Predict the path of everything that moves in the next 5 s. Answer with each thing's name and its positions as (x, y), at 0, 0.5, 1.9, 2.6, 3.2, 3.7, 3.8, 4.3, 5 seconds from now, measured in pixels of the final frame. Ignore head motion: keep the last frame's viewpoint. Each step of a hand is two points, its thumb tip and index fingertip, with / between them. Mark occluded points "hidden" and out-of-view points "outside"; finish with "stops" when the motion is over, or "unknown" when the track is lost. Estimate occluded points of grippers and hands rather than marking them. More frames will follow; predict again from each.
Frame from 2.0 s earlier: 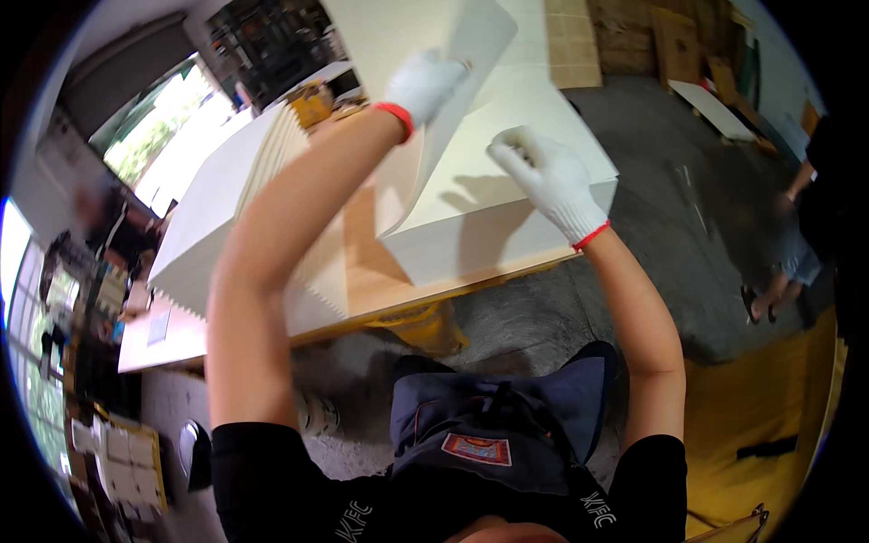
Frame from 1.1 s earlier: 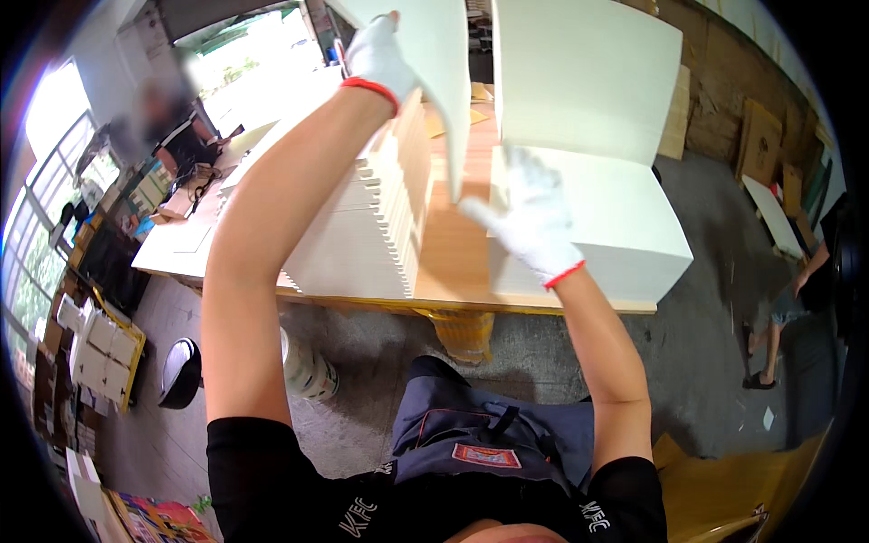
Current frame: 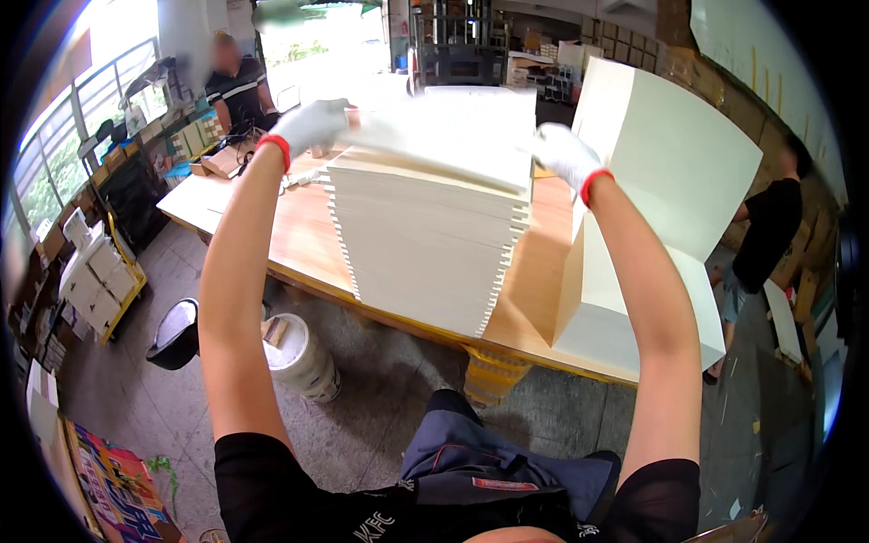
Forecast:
bundle of white paper sheets: (441, 129) (450, 144) (455, 148) (461, 148) (467, 134) stops
left hand: (373, 131)/(369, 118) (358, 174)/(362, 158) (351, 173)/(354, 161) (340, 177)/(343, 155) (542, 286)/(547, 287) (538, 297)/(551, 291) (537, 295)/(550, 290) (668, 308)/(669, 296) (701, 327)/(706, 326)
right hand: (521, 144)/(548, 151) (524, 202)/(533, 185) (524, 208)/(522, 190) (519, 214)/(522, 194) (732, 343)/(735, 339) (721, 342)/(711, 340) (722, 345)/(712, 342) (721, 343)/(715, 355) (737, 320)/(724, 335)

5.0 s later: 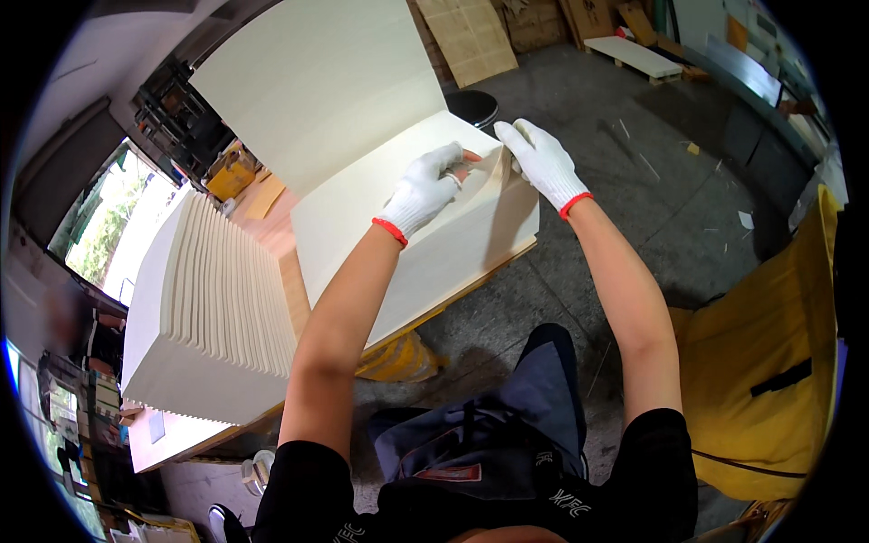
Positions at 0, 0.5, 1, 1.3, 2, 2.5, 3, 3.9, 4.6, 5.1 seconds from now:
left hand: (465, 175)/(474, 166) (476, 187)/(471, 162) (475, 186)/(478, 164) (480, 184)/(476, 164) (477, 181)/(475, 165) (482, 184)/(477, 165) (479, 179)/(477, 169) (485, 181)/(482, 167) (484, 179)/(482, 165) (489, 187)/(480, 168)

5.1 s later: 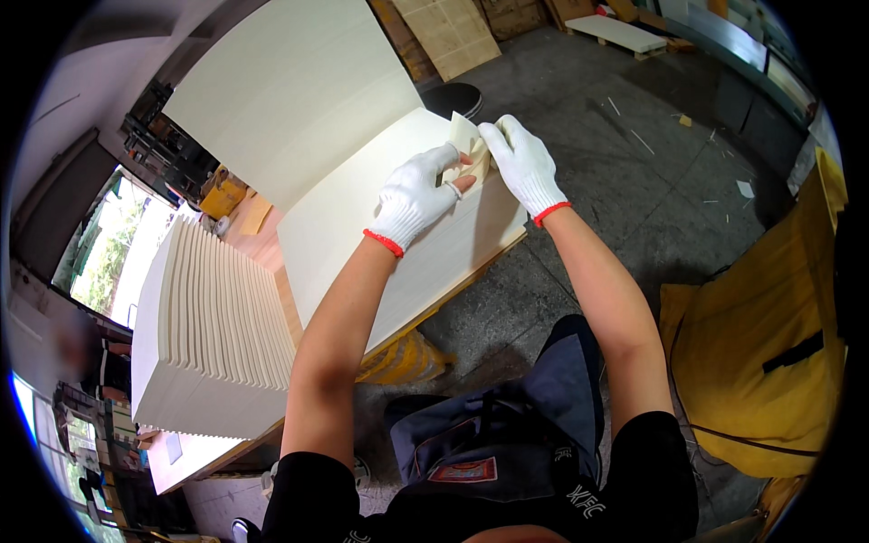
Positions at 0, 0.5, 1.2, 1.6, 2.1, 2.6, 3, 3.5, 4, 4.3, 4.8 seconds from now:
bundle of white paper sheets: (365, 208) (366, 209) (366, 205) (363, 205) (223, 201) (211, 245) (185, 206) (185, 130) (141, 262) (167, 310) (159, 321)
left hand: (470, 182)/(460, 162) (456, 172)/(460, 158) (463, 185)/(466, 159) (439, 185)/(439, 162) (161, 182)/(165, 190) (128, 261)/(134, 254) (91, 235)/(95, 213) unknown
right hand: (484, 126)/(494, 136) (485, 126)/(496, 139) (484, 124)/(495, 137) (533, 128)/(529, 134) (315, 286)/(322, 231) (325, 338)/(309, 276) (225, 306)/(197, 232) (170, 98)/(187, 45) (148, 243)/(164, 235) (156, 285)/(180, 271) (169, 344)/(167, 328)

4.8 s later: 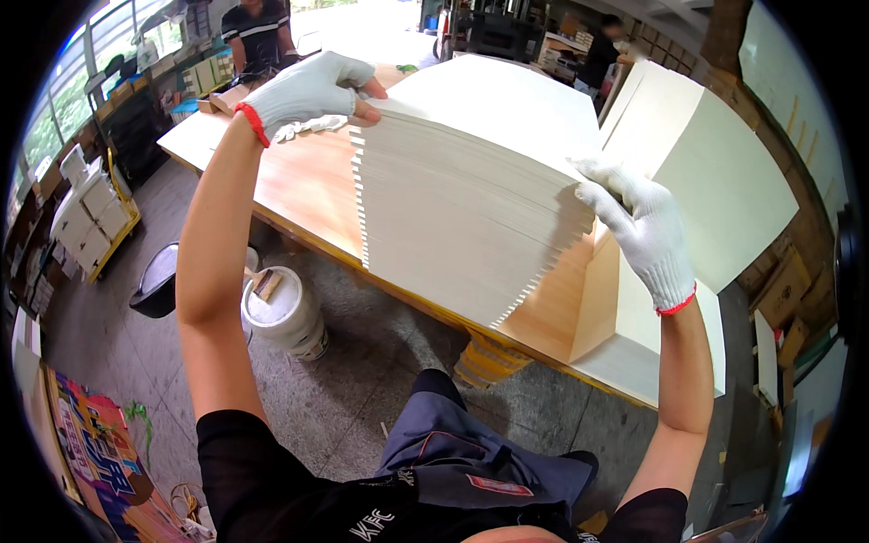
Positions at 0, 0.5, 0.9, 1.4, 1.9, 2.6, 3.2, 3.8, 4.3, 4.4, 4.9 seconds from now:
bundle of white paper sheets: (489, 109) (497, 108) (503, 109) (503, 90) stops
bundle of white paper sheets: (652, 310) (652, 310) (652, 310) (652, 310) (652, 310) (642, 288) stops
left hand: (371, 119)/(374, 96) (362, 115)/(368, 96) (355, 118)/(356, 105) (600, 249)/(635, 240) (696, 349)/(703, 346) (701, 368)/(707, 352) (706, 360)/(711, 351) (710, 357)/(715, 347) (700, 368)/(704, 355) stops
right hand: (584, 189)/(578, 169) (581, 192)/(574, 171) (571, 197)/(569, 172) (684, 330)/(702, 313) (725, 358)/(723, 369) (735, 362)/(718, 368) stops

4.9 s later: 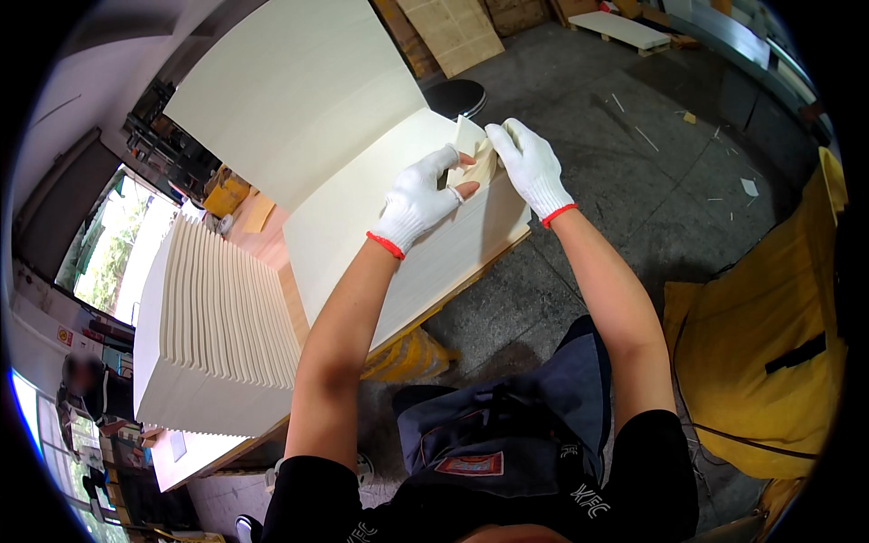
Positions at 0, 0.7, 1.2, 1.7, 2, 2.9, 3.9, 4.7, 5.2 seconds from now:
bundle of white paper sheets: (372, 209) (371, 209) (373, 208) (373, 207) (374, 208) (375, 205) (374, 205) (347, 173) (213, 248)
left hand: (468, 182)/(465, 165) (471, 181)/(469, 158) (471, 183)/(466, 166) (462, 168)/(471, 155) (476, 187)/(467, 164) (474, 184)/(468, 162) (473, 179)/(471, 159) (372, 146)/(355, 144) (152, 255)/(151, 253)
right hand: (492, 127)/(501, 143) (492, 125)/(504, 144) (492, 127)/(504, 147) (491, 128)/(506, 148) (491, 128)/(504, 148) (491, 130)/(506, 148) (496, 129)/(504, 144) (412, 181)/(428, 170) (317, 336)/(316, 275)

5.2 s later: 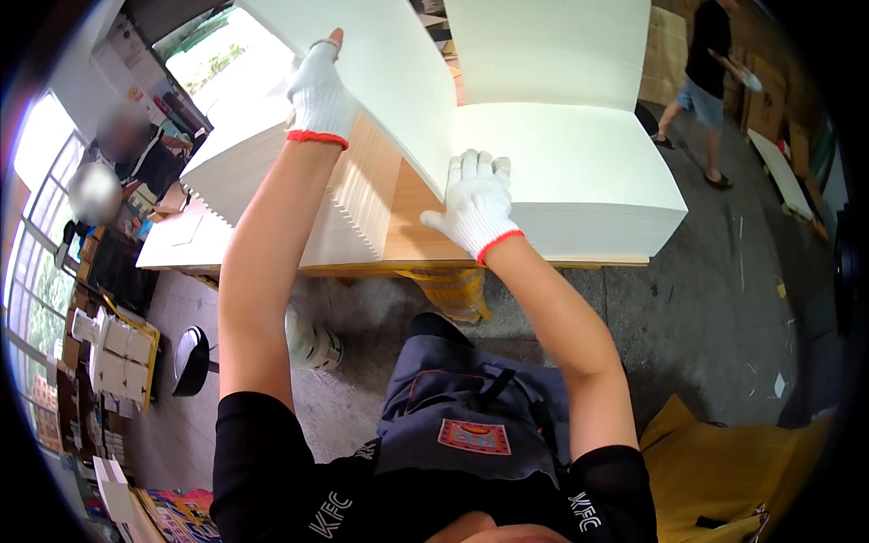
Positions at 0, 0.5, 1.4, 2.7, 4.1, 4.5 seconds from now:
bundle of white paper sheets: (380, 75) (377, 41) (268, 35) (251, 112) (255, 109) (259, 98)
left hand: (339, 32)/(330, 33) (312, 3)/outside (156, 93)/(160, 72) (200, 169)/(201, 154) (198, 171)/(200, 161) (184, 134)/(177, 106)
right hand: (428, 212)/(465, 163) (416, 166)/(459, 96) outside (291, 119)/(300, 104) (290, 122)/(299, 115) (416, 165)/(417, 130)

